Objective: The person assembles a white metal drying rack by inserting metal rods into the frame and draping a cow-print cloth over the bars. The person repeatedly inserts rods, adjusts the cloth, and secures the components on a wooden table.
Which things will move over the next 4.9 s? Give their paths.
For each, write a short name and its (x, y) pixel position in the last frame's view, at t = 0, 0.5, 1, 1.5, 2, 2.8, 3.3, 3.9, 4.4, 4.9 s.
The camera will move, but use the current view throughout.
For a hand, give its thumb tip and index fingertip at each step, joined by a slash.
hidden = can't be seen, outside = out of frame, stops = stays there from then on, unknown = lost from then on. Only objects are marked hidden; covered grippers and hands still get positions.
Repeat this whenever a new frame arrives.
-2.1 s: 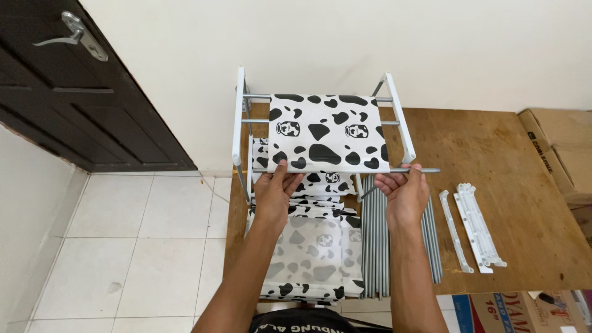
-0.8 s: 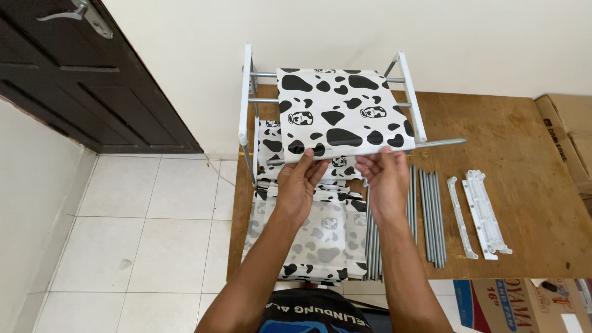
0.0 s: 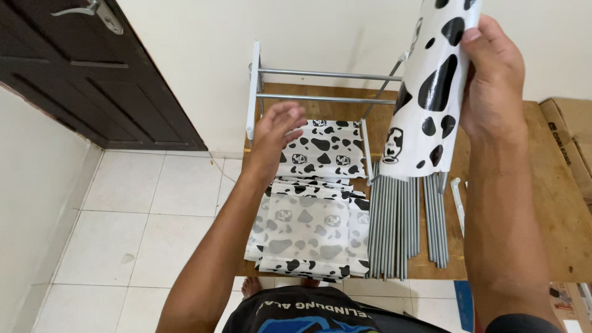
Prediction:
cow-print cloth: (430, 93) (361, 139) (352, 120) (337, 119) (332, 120) (337, 100) (324, 89) (323, 91) (329, 90) (328, 93)
gray metal rod: (464, 56) (361, 81) (354, 61) (334, 58) (328, 60) (332, 56) (321, 44) (314, 47) stops
white rack frame with metal bars: (331, 120) (331, 120) (331, 120) (331, 120) (331, 120) (330, 110) (332, 101) (326, 110) (333, 117) (331, 118)
left hand: (294, 111)/(296, 106) (331, 64)/(331, 54) (313, 152)/(317, 147) (283, 164)/(285, 159) (282, 165)/(282, 160) (238, 23)/(243, 29) (249, 28)/(252, 37) (256, 31)/(267, 44) (262, 30)/(272, 44) (264, 33)/(273, 46)
right hand: (467, 34)/(448, 25) (363, 91)/(346, 88) (344, 62)/(335, 58) (325, 61)/(318, 57) (320, 65)/(313, 60) (323, 60)/(317, 54) (307, 46)/(304, 43) (393, 28)/(397, 17) (408, 54)/(401, 53) (401, 69)/(404, 58)

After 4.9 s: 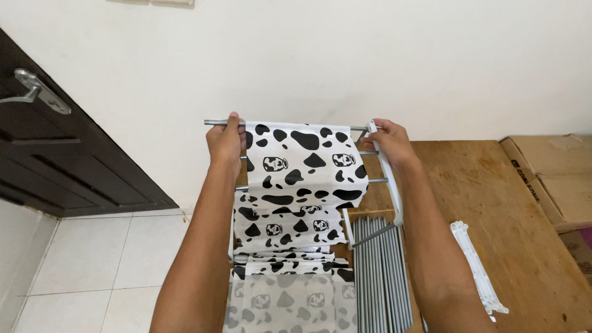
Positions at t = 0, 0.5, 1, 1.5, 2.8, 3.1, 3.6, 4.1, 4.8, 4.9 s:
left hand: (234, 112)/(244, 123) (237, 114)/(245, 122) (240, 113)/(246, 122) (241, 113)/(248, 121) (222, 130)/(212, 117) (222, 127)/(213, 116) stops

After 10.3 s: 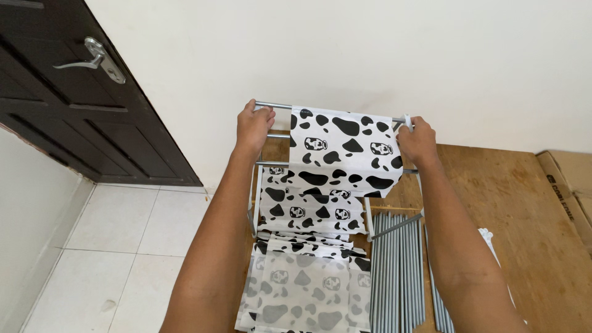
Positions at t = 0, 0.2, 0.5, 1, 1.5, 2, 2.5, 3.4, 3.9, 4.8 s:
cow-print cloth: (345, 151) (345, 151) (345, 151) (345, 151) (343, 152) (342, 152) (342, 150) (339, 153) (358, 147) (356, 149)
left hand: (265, 109)/(252, 102) (265, 109)/(251, 102) (265, 109)/(252, 102) (264, 108)/(256, 101) (257, 100)/(258, 103) (254, 101)/(257, 103) (254, 101)/(257, 102) (255, 109)/(257, 98) (268, 121)/(252, 102) (260, 116)/(260, 104)
right hand: (406, 128)/(405, 124) (406, 129)/(406, 125) (406, 128)/(406, 125) (405, 129)/(405, 126) (404, 128)/(404, 126) (404, 129)/(403, 126) (404, 128)/(403, 125) (350, 99)/(353, 91) (270, 101)/(266, 97) (269, 103)/(267, 106)

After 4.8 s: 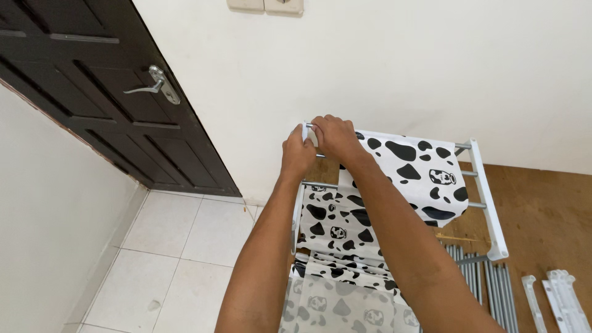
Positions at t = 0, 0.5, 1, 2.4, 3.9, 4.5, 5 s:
cow-print cloth: (407, 178) (406, 178) (405, 181) (410, 187) (398, 185) (394, 192) (398, 187)
left hand: (306, 140)/(307, 127) (306, 138)/(307, 131) (305, 140)/(301, 127) (299, 126)/(301, 123) (325, 166)/(305, 156) (354, 181)/(341, 169) (354, 151)/(343, 146)
right hand: (316, 127)/(314, 129) (316, 127)/(315, 130) (316, 128)/(314, 132) (319, 134)/(319, 137) (440, 180)/(455, 169) (433, 181)/(439, 176) (467, 167)/(470, 159)

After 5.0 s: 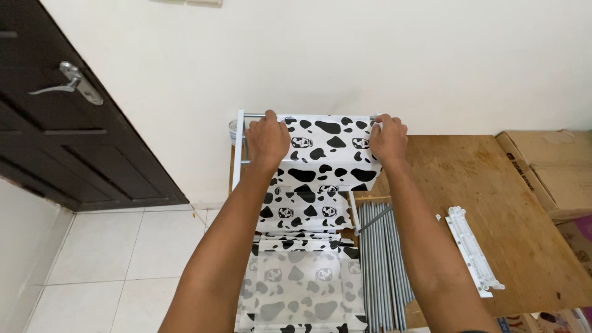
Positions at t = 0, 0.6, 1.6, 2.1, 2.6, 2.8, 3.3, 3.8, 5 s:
cow-print cloth: (326, 151) (322, 147) (314, 142) (315, 144) (314, 152) (313, 155) (313, 167) stops
white rack frame with metal bars: (314, 168) (306, 168) (298, 161) (301, 163) (313, 170) stops
left hand: (282, 124)/(273, 121) (268, 119)/(257, 108) (269, 121)/(261, 113) (262, 120)/(263, 116) (278, 163)/(275, 160) (274, 177)/(263, 175) (275, 187)/(274, 190) (276, 197)/(281, 204) (276, 202)/(278, 207)
right hand: (376, 127)/(377, 120) (383, 127)/(373, 110) (371, 115)/(376, 104) (378, 124)/(378, 107) (378, 142)/(380, 137) (369, 171)/(372, 170) (364, 186)/(362, 197) (373, 193)/(371, 207) (373, 196)/(372, 209)

